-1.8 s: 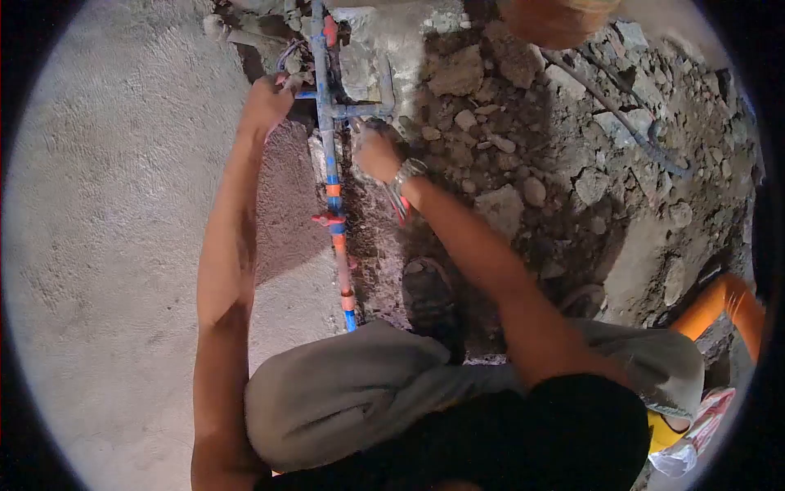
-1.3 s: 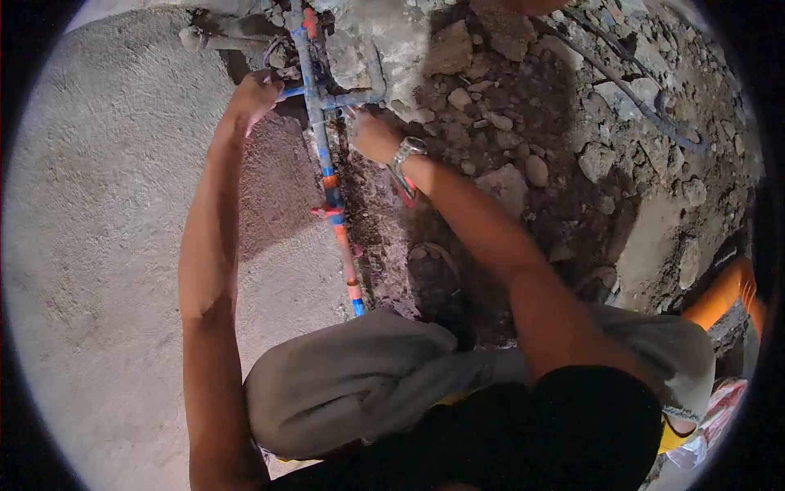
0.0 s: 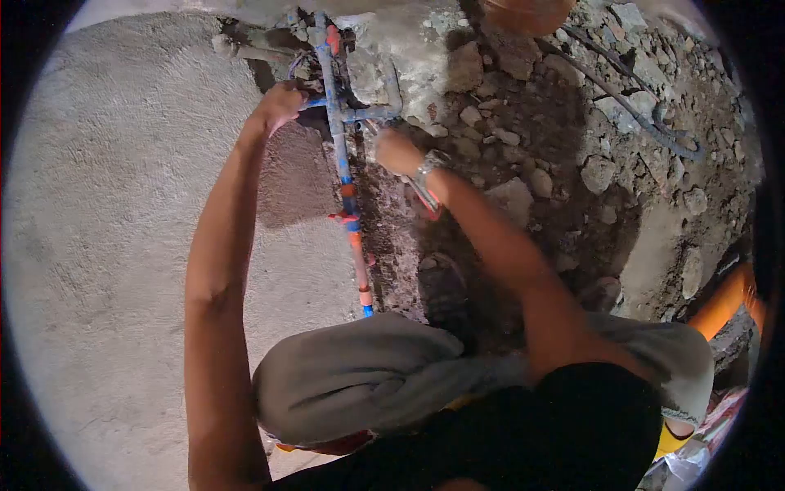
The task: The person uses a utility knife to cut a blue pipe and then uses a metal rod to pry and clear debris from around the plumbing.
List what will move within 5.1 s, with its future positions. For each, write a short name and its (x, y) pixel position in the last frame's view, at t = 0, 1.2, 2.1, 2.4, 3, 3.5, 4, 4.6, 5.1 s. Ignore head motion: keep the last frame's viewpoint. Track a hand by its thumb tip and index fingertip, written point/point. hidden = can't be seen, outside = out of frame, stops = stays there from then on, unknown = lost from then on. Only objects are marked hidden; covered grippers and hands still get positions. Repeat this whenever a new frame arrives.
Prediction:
left hand: (304, 95)/(308, 94) (305, 102)/(306, 95) (310, 107)/(308, 85) (308, 107)/(304, 87) (308, 107)/(305, 91) (307, 110)/(293, 96) (300, 108)/(295, 90) (303, 112)/(300, 93) (298, 109)/(295, 89)

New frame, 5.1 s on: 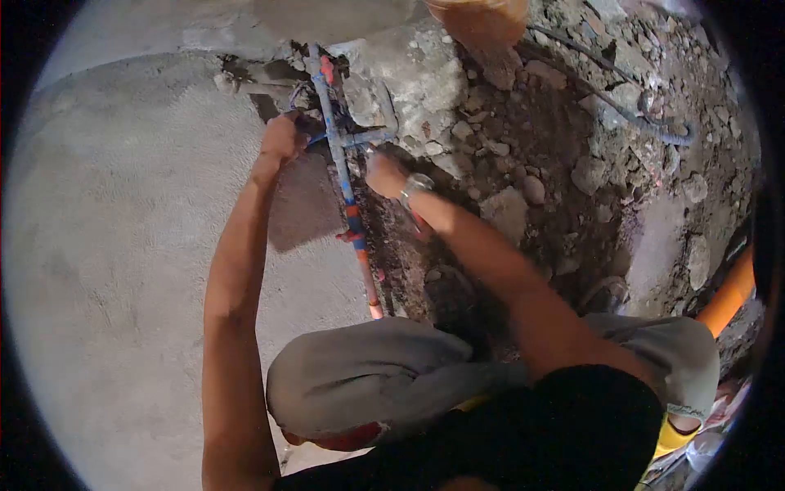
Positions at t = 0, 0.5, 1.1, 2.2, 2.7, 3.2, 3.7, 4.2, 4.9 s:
metal cutting tool with red handle: (412, 212) (384, 169) (381, 178) (416, 208) (420, 221) (424, 221) (424, 224) (425, 221) (424, 213)
short blue pipe: (315, 139) (319, 123) (318, 138) (313, 134) stops
left hand: (300, 138)/(296, 118) (307, 138)/(300, 134) (295, 153)/(291, 140) (361, 158)/(375, 157) (364, 155)/(373, 153) (367, 153)/(374, 153) (368, 154)/(378, 154) (383, 154)/(384, 156) (372, 154)/(382, 153)
right hand: (372, 173)/(373, 171) (380, 177)/(377, 156) (381, 183)/(374, 159) (384, 175)/(390, 180) (379, 181)/(381, 167) (384, 181)/(379, 163) (383, 182)/(381, 169) (387, 182)/(383, 166) (391, 184)/(381, 173)

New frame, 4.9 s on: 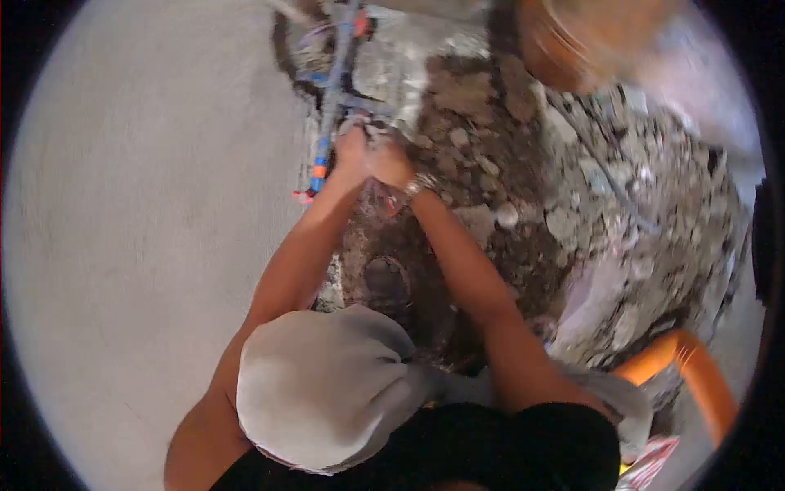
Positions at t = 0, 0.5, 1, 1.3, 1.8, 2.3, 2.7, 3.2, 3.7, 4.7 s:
metal cutting tool with red handle: (390, 200) (386, 198) (374, 197) (381, 197) (380, 196) (375, 194) (367, 205) stops
left hand: (363, 124)/(373, 127) (349, 151)/(371, 147) (338, 162)/(363, 165) (341, 170)/(367, 183) (345, 170)/(368, 179) (346, 166)/(364, 183) (354, 171)/(369, 192) (353, 170)/(374, 180) (351, 170)/(373, 182) (353, 171)/(371, 191)
right hand: (368, 160)/(361, 146) (349, 142)/(358, 142) (341, 130)/(347, 132) (359, 141)/(361, 133) (359, 129)/(358, 135) (345, 137)/(352, 136) (341, 143)/(346, 145) (337, 143)/(340, 133) (341, 146)/(347, 137) (340, 142)/(345, 144)

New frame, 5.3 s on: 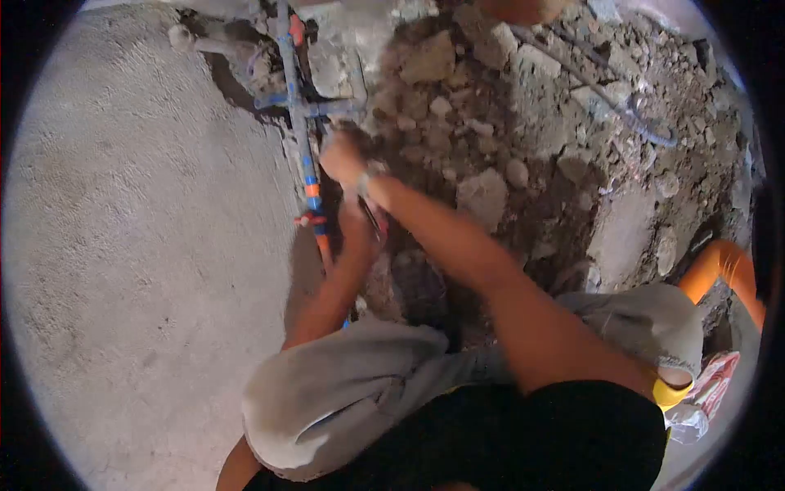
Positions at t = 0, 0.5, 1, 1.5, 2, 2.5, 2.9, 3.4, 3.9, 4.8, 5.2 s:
metal cutting tool with red handle: (367, 207) (358, 202) (368, 212) (369, 199) (363, 192) (368, 198) (368, 194) (360, 190) (363, 197) (370, 202) (366, 183)
left hand: (346, 186)/(368, 199) (342, 181)/(359, 196) (344, 174)/(363, 183) (346, 173)/(369, 169) (338, 181)/(362, 180) (344, 169)/(368, 164) (348, 173)/(369, 169) (333, 162)/(360, 163) (341, 171)/(363, 173) (341, 178)/(366, 177) (336, 196)/(336, 187)
right hand: (322, 154)/(325, 154) (317, 153)/(317, 148) (327, 144)/(328, 145) (325, 152)/(328, 148) (314, 146)/(323, 141) (319, 132)/(324, 131) (316, 146)/(326, 147) (320, 147)/(322, 141) (322, 139)/(326, 138) (327, 141)/(331, 142) (326, 138)/(325, 133)

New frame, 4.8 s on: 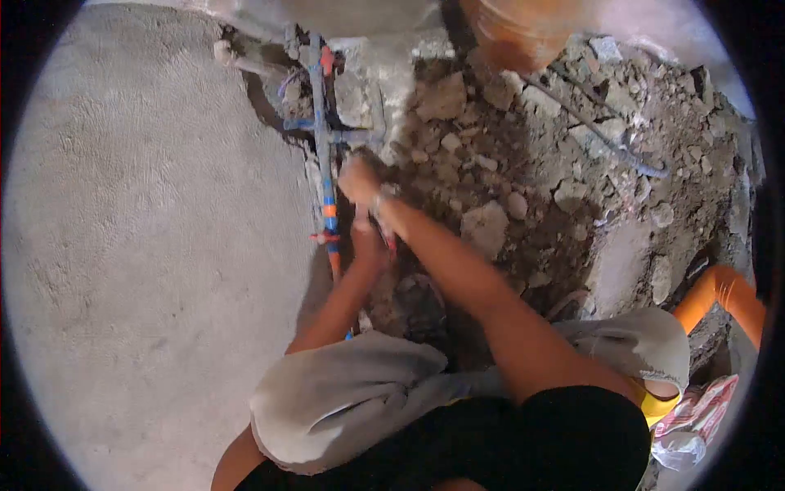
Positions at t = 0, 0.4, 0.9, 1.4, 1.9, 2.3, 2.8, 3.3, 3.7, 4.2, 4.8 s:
metal cutting tool with red handle: (381, 226) (379, 210) (394, 224) (390, 233) (363, 168) (368, 168) (367, 169) (368, 170) stops
short blue pipe: (299, 124) (299, 124) (304, 127) (303, 132) (302, 132) (299, 135) (301, 138) (302, 141) (302, 143) (303, 146) (303, 151)
left hand: (358, 201)/(380, 203) (354, 214)/(353, 207) (295, 141)/(294, 124) (287, 145)/(287, 137) (290, 149)/(291, 132) (284, 151)/(285, 147) (291, 156)/(283, 153) (291, 160)/(291, 157) (293, 165)/(300, 149) (296, 164)/(299, 156) (295, 164)/(296, 153)
right hand: (347, 167)/(350, 168) (345, 164)/(345, 159) (356, 172)/(355, 147) (357, 176)/(351, 143) (366, 205)/(366, 163) (372, 206)/(370, 166) (370, 204)/(367, 168) (374, 204)/(369, 165) (378, 202)/(372, 164) (380, 210)/(373, 170) (375, 210)/(368, 168)

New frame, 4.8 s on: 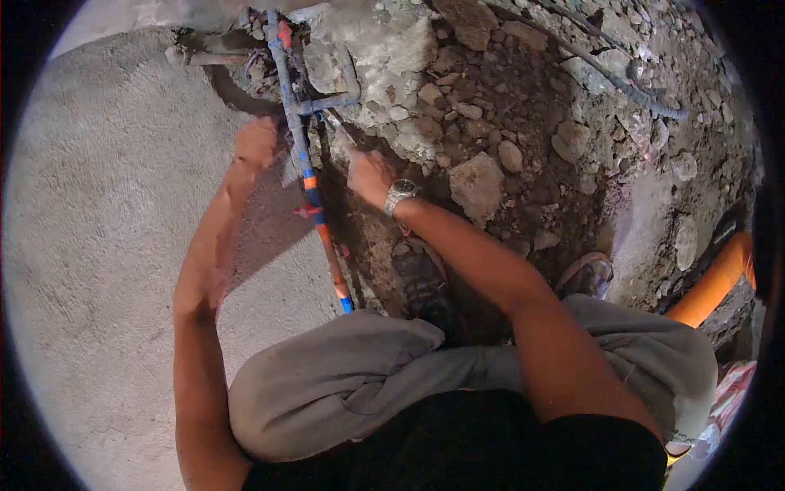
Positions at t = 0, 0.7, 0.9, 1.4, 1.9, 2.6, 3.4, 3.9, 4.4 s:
metal cutting tool with red handle: (346, 140) (347, 140) (342, 143) (336, 137) (335, 122) (381, 199) (384, 204) (387, 208) (385, 199)
left hand: (271, 142)/(271, 131) (283, 143)/(279, 136) (285, 138)/(279, 130) (289, 134)/(285, 124) (290, 139)/(290, 128) (288, 136)/(285, 124) stops
right hand: (356, 175)/(342, 133) (362, 171)/(346, 140) (356, 170)/(338, 140) (348, 157)/(331, 128) (343, 142)/(328, 111) (336, 143)/(323, 120) (333, 140)/(324, 124) (340, 146)/(326, 121) (333, 139)/(321, 117)

